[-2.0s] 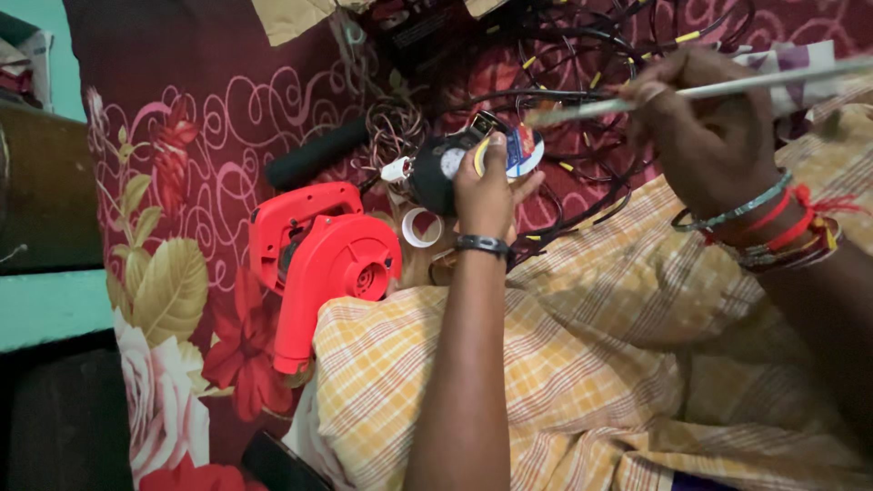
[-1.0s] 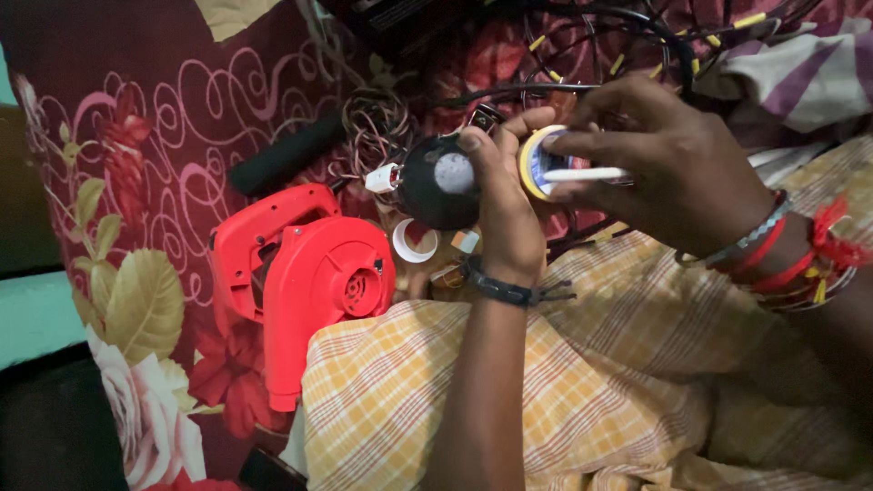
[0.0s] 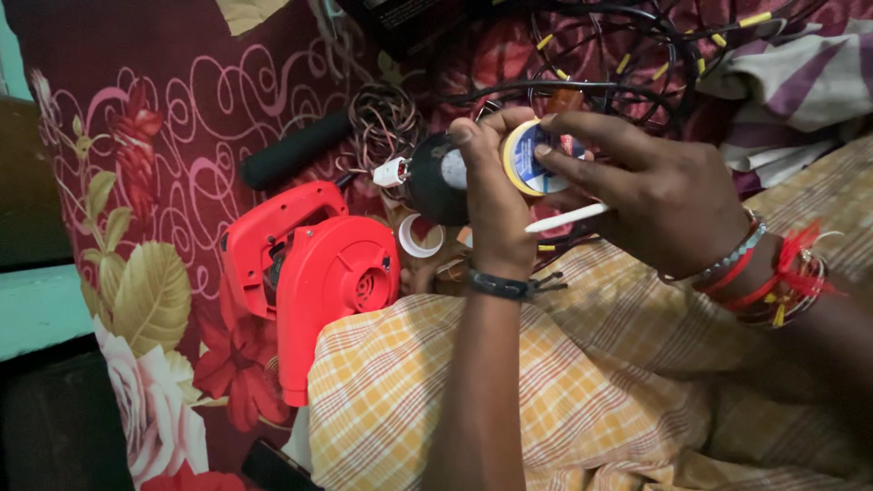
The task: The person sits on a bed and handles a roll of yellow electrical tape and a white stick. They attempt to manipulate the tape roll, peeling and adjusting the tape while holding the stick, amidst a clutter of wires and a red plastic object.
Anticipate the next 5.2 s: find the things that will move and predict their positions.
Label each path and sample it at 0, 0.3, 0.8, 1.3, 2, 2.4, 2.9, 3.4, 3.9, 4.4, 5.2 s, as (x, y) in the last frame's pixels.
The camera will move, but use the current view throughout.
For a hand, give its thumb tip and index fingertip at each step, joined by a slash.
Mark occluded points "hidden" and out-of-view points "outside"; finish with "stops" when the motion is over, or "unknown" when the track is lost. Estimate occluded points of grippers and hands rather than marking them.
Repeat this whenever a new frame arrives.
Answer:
yellow electrical tape roll: (535, 158) (532, 154) (534, 149) (558, 140) (590, 116) (585, 128) (597, 137) (604, 145) (575, 131) stops
white stick-like paintbrush: (576, 215) (572, 223) (573, 217) (641, 115) (679, 90) (666, 96) (669, 107) (647, 101) (693, 73) (695, 86) (692, 85)
round blue paper tape label: (544, 158) (541, 157) (541, 152) (576, 139) (607, 125) (610, 123) (619, 131) (622, 143) (617, 121) (599, 130) (600, 132)
left hand: (448, 134)/(525, 119) (450, 138)/(519, 118) (454, 137)/(516, 112) (547, 149)/(554, 99) (572, 153)/(552, 83) (579, 161)/(559, 89) (587, 183)/(570, 94) (581, 179)/(579, 103) (552, 151)/(543, 101) stops
right hand: (565, 207)/(544, 156) (558, 206)/(539, 164) (551, 201)/(539, 148) (563, 188)/(574, 87) (600, 136)/(605, 94) (599, 143)/(610, 109) (598, 153)/(604, 135) (593, 165)/(601, 136) (617, 115)/(639, 98) (606, 124)/(634, 108) (610, 123)/(634, 113)

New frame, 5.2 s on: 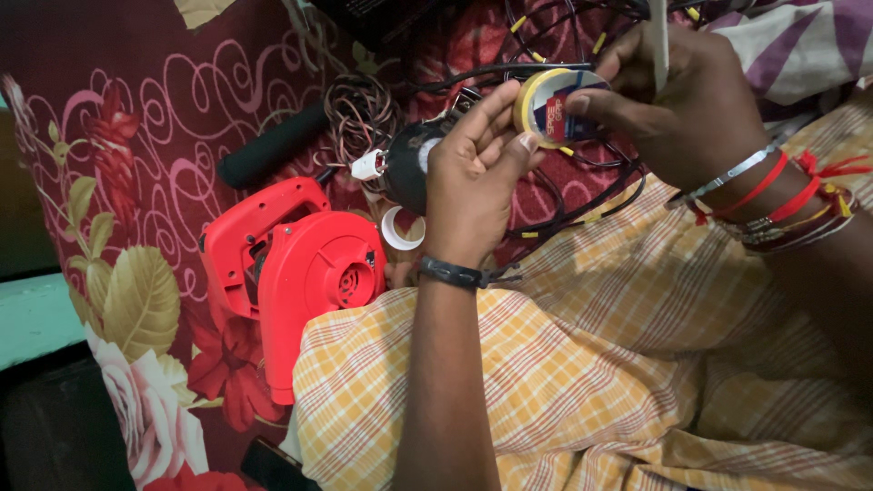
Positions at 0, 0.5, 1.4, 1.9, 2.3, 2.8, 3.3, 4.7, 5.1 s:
yellow electrical tape roll: (551, 108) (552, 108) (555, 112) (535, 116) (526, 110) (523, 101) (542, 114) (534, 130) (539, 138)
white stick-like paintbrush: (660, 55) (648, 54) (630, 51) (630, 49) (627, 51) (622, 59) (604, 59) (610, 87) (598, 67)
round blue paper tape label: (570, 110) (568, 115) (572, 116) (558, 99) (552, 101) (540, 110) (547, 119) (540, 131) (550, 142)
left hand: (526, 137)/(513, 83) (533, 141)/(517, 87) (551, 148)/(524, 85) (526, 132)/(506, 85) (517, 126)/(496, 84) (509, 131)/(490, 79) (532, 131)/(518, 91) (527, 136)/(517, 107) (542, 124)/(525, 123)
right hand: (580, 100)/(603, 89) (573, 113)/(588, 100) (561, 114)/(577, 78) (567, 102)/(580, 95) (568, 89)/(563, 68) (567, 102)/(564, 101) (557, 124)/(557, 103) (559, 132)/(549, 122) (561, 138)/(558, 126)

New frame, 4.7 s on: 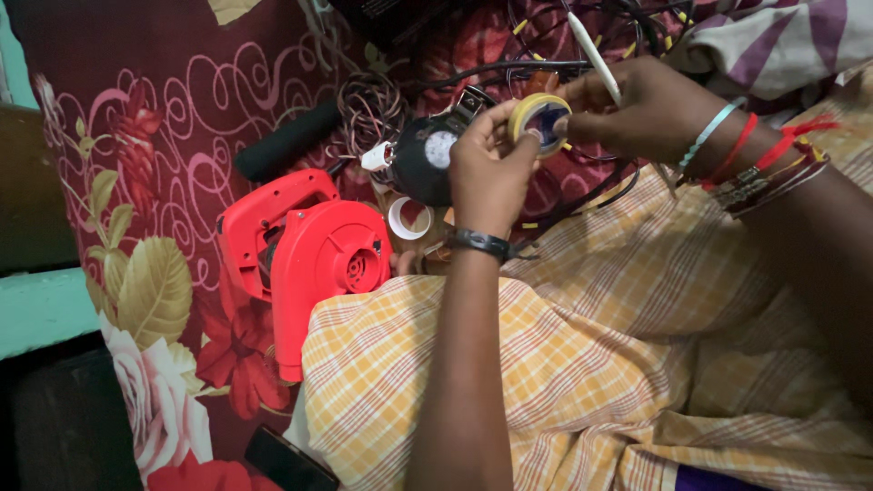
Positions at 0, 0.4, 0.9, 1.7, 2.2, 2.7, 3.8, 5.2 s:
yellow electrical tape roll: (540, 125) (545, 132) (543, 135) (545, 114) (546, 112) (555, 115) (548, 117) (503, 110)
white stick-like paintbrush: (610, 86) (599, 69) (588, 80) (613, 60) (621, 76) (625, 73) (613, 71) (693, 103)
round blue paper tape label: (546, 127) (554, 136) (552, 139) (550, 114) (550, 114) (559, 121) (553, 120) (504, 114)
left hand: (533, 131)/(525, 105) (548, 118)/(532, 119) (543, 113)/(528, 120) (529, 111)/(532, 107) (528, 115)/(535, 101) (545, 120)/(545, 101) (539, 103)/(531, 102) (450, 107)/(516, 93)
right hand: (563, 127)/(554, 119) (565, 133)/(562, 123) (558, 123)/(554, 108) (564, 100)/(557, 82) (573, 114)/(566, 117) (568, 104)/(559, 110) (564, 112)/(551, 88) (633, 80)/(603, 91)

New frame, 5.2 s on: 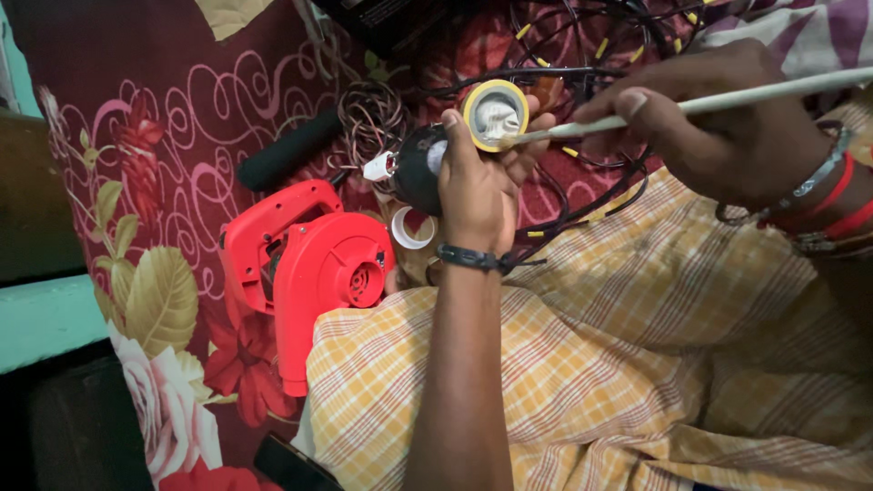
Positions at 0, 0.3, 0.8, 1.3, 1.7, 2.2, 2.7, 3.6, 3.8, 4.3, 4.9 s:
yellow electrical tape roll: (495, 115) (496, 116) (505, 114) (558, 115) (543, 122) (559, 129) (531, 134) (533, 144) (541, 145) (522, 108) (544, 102)
white stick-like paintbrush: (689, 106) (683, 107) (643, 90) (612, 78) (642, 82) (648, 91) (671, 60) (613, 68) (604, 72) (588, 138) (623, 63)
round blue paper tape label: (496, 119) (498, 119) (507, 118) (557, 128) (546, 131) (560, 141) (591, 69) (550, 114) (552, 118) (535, 120) (560, 125)
left hand: (441, 114)/(509, 96) (442, 115)/(508, 96) (453, 110)/(517, 96) (533, 109)/(546, 93) (532, 132)/(534, 98) (550, 129)/(558, 84) (536, 133)/(532, 118) (534, 116)/(538, 114) (526, 114)/(542, 119) (520, 114)/(520, 88) (557, 131)/(519, 68)
right hand: (625, 85)/(595, 95) (624, 93)/(596, 96) (660, 47)/(621, 74) (562, 125)/(561, 75) (584, 104)/(556, 99) (592, 89)/(604, 126) (618, 34)/(610, 59) (558, 118)/(553, 110) (560, 115)/(565, 123) (580, 127)/(548, 104) (558, 108)/(557, 82)

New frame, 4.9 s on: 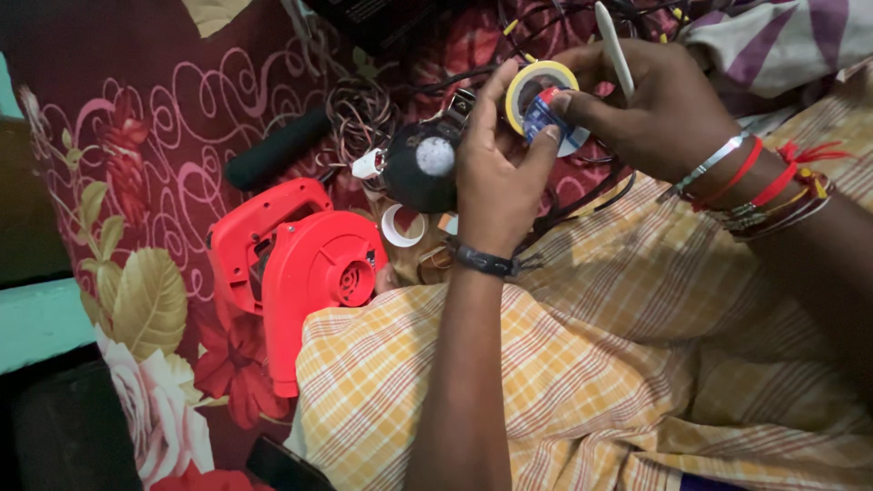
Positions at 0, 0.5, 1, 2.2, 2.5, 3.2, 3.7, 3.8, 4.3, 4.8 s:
yellow electrical tape roll: (540, 98) (543, 107) (544, 108) (517, 113) (523, 116) (546, 125) (544, 134) (545, 134) (543, 136) (533, 123)
white stick-like paintbrush: (619, 60) (618, 60) (617, 62) (641, 47) (612, 77) (612, 74) (617, 91) (616, 92) (613, 91) (620, 64)
round blue paper tape label: (557, 121) (559, 131) (556, 119) (597, 71) (567, 123) hidden hidden hidden hidden (568, 112)
left hand: (554, 128)/(516, 64) (546, 128)/(519, 67) (547, 122)/(521, 72) (509, 110)/(490, 86) (512, 109)/(493, 87) (534, 121)/(525, 100) (536, 122)/(527, 107) (536, 122)/(532, 104) (521, 120)/(521, 98) (513, 114)/(503, 105)
right hand: (554, 104)/(553, 78) (563, 110)/(559, 87) (554, 97)/(555, 87) (628, 58)/(624, 33) (568, 107)/(548, 98) (561, 111)/(549, 115) (562, 110)/(565, 137) (563, 108)/(564, 138) (561, 114)/(556, 139) (572, 86)/(556, 72)

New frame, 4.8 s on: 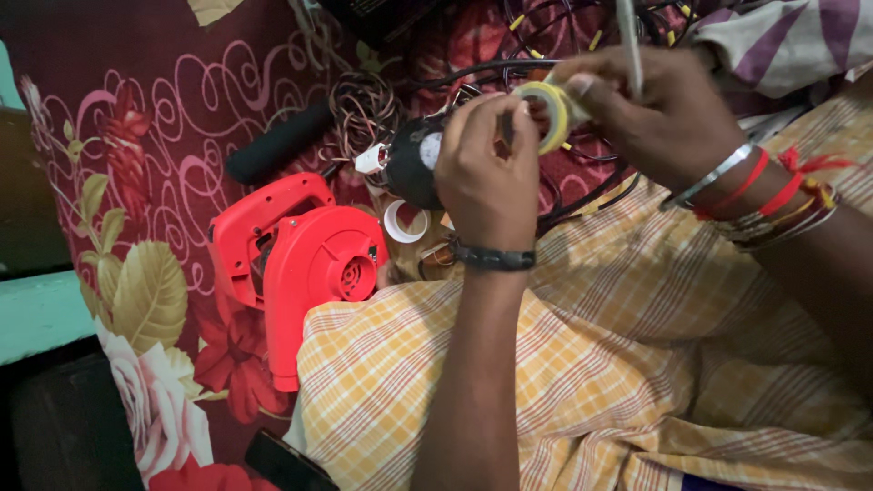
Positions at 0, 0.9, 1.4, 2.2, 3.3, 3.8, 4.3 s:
yellow electrical tape roll: (540, 117) (519, 114) (533, 109) (560, 123) (540, 112) stops
white stick-like paintbrush: (632, 57) (585, 115) (594, 86) (634, 87) (619, 93) stops
round blue paper tape label: (577, 106) (545, 105) (557, 114) (574, 120) (553, 114) stops
left hand: (520, 108)/(510, 98) (511, 119)/(502, 115) (529, 126)/(516, 119) (533, 124)/(528, 94) (513, 115)/(503, 93) (503, 112)/(522, 89) (505, 114)/(528, 96)
right hand: (582, 79)/(565, 65) (588, 133)/(571, 107) (559, 133)/(561, 76) (568, 131)/(591, 117) (556, 133)/(571, 142) (566, 117)/(569, 131) (567, 121)/(562, 134)

